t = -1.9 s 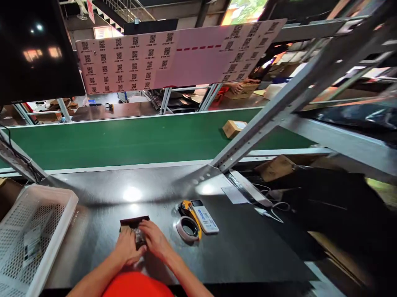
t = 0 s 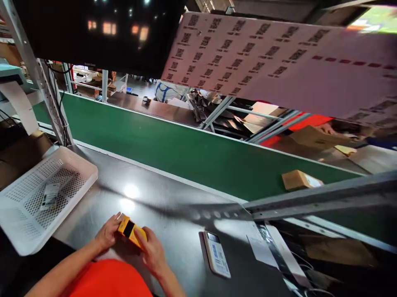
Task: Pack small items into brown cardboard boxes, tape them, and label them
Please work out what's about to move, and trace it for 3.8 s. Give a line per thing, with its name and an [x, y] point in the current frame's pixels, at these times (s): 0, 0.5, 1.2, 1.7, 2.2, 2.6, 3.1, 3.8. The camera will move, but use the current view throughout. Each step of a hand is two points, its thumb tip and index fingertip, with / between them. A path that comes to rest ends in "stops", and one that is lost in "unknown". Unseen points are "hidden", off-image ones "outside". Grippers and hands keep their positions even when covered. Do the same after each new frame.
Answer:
small brown cardboard box: [123, 237] [123, 242] [126, 244] [123, 243] [125, 243] [126, 243] [125, 240] [129, 234]
yellow tape dispenser: [133, 233] [134, 235] [135, 236] [132, 233] [131, 233] [132, 233] [131, 233] [144, 244]
left hand: [119, 231]/[127, 229] [124, 218]/[125, 229] [119, 220]/[120, 229] [115, 217]/[116, 226] [117, 221]/[115, 216] [118, 221]/[121, 225] [124, 215]/[120, 219] [125, 210]/[121, 215]
right hand: [145, 249]/[134, 229] [146, 251]/[135, 235] [151, 257]/[134, 236] [147, 252]/[132, 233] [145, 250]/[131, 232] [146, 250]/[132, 231] [142, 250]/[131, 231] [159, 267]/[144, 245]

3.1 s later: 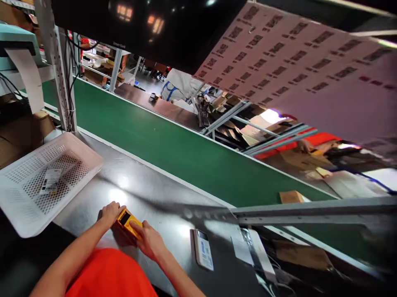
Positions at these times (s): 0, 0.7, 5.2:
small brown cardboard box: [123, 230] [129, 225] [162, 227]
yellow tape dispenser: [131, 224] [145, 237] [197, 248]
white shipping label: [51, 181] [51, 181] [137, 232]
left hand: [123, 207]/[119, 210] [126, 202]/[120, 206] [142, 214]/[137, 212]
right hand: [140, 241]/[130, 223] [156, 258]/[142, 237] [139, 215]/[138, 209]

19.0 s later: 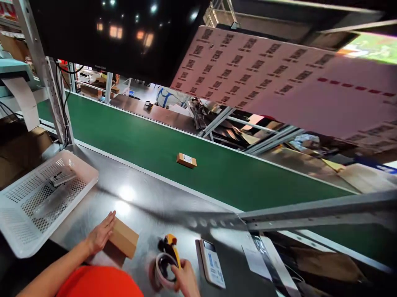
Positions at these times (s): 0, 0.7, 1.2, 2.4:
left hand: [110, 230]/[117, 218] [108, 219]/[111, 223] [116, 224]/[115, 230] [104, 211]/[105, 221]

